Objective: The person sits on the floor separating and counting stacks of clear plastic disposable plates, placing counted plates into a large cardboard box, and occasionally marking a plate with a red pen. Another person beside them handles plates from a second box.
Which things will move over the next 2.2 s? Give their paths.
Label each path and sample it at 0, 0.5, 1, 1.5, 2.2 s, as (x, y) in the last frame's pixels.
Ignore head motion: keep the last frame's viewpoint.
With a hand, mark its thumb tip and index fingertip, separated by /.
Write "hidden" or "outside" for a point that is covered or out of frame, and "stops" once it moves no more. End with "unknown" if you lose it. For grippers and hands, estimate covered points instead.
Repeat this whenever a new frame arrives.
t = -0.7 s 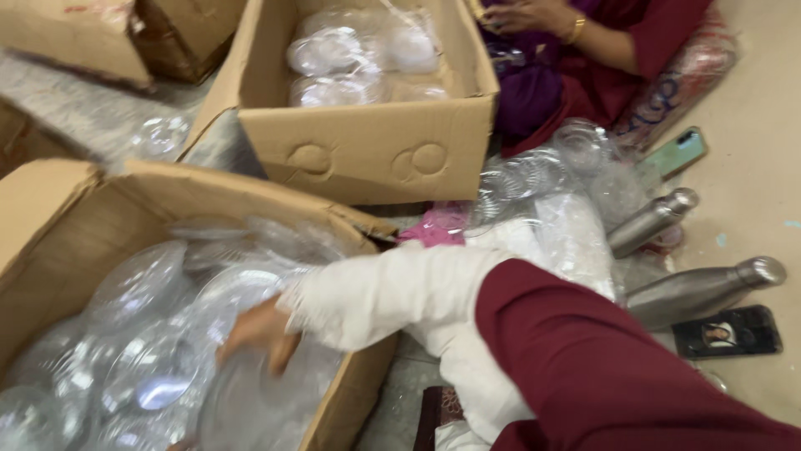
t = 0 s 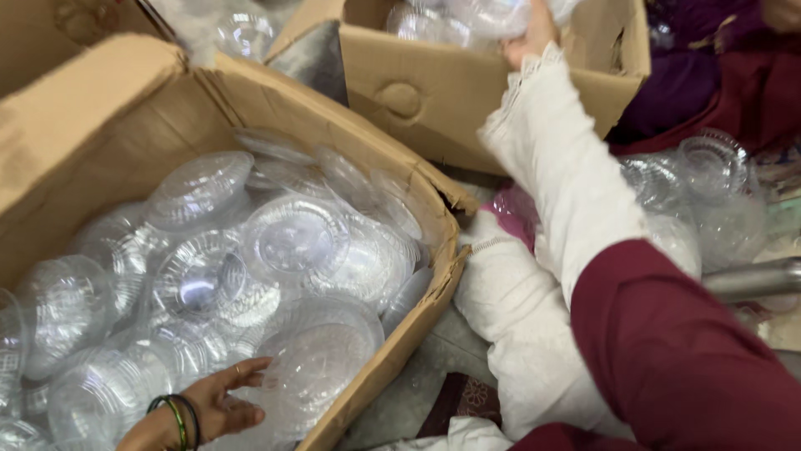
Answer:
clear plastic plate: (295, 238) (295, 238) (291, 182) (274, 235) hidden
left hand: (266, 412)/(269, 360) (299, 395)/(281, 340) (311, 345)/(299, 304) (210, 269)/(232, 241) (272, 429)/(247, 370)

